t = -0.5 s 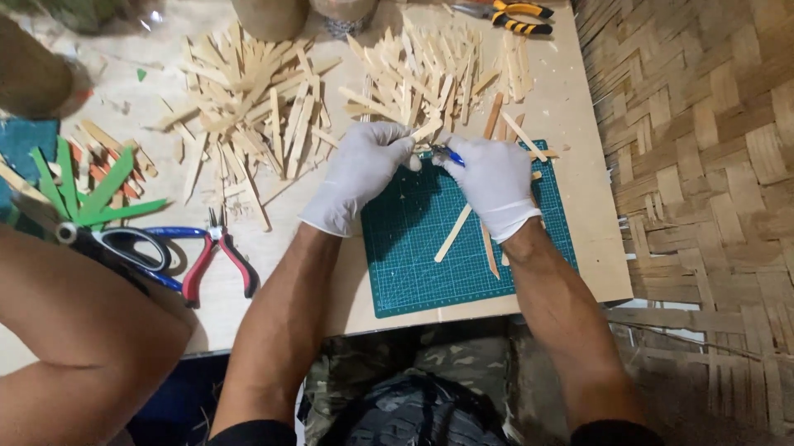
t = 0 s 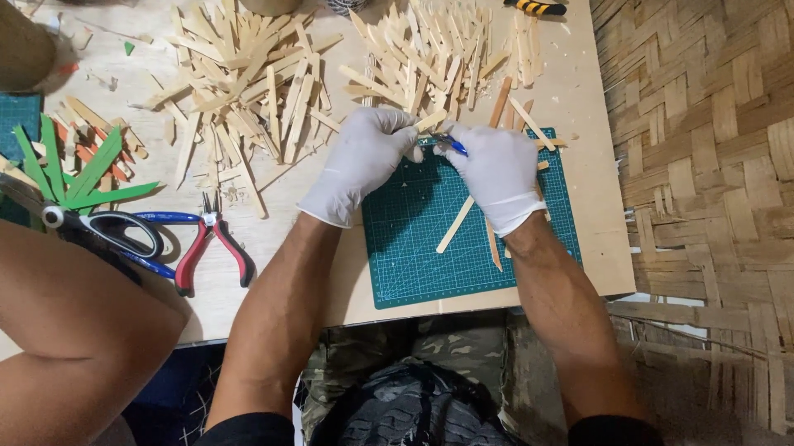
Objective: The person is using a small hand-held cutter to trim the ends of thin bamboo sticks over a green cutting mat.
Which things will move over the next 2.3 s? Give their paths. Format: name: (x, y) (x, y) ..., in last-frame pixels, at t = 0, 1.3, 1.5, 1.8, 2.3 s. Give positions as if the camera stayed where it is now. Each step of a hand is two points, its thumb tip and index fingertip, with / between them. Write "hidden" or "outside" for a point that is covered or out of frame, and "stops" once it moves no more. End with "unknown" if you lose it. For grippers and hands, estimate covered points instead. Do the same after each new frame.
small blue-handled cutter: (450, 144) (449, 147) (448, 145) (485, 128) (492, 103)
thin pale bamboo stick: (428, 123) (433, 132) (431, 130) (432, 121) (446, 127)
left hand: (413, 139)/(424, 137) (417, 146)/(427, 142) (418, 142)/(427, 142) (418, 139)/(426, 132) (433, 124)/(437, 139)
right hand: (440, 146)/(447, 138) (452, 141)/(464, 154) (447, 140)/(465, 152) (465, 122)/(469, 121) (458, 113)/(461, 116)

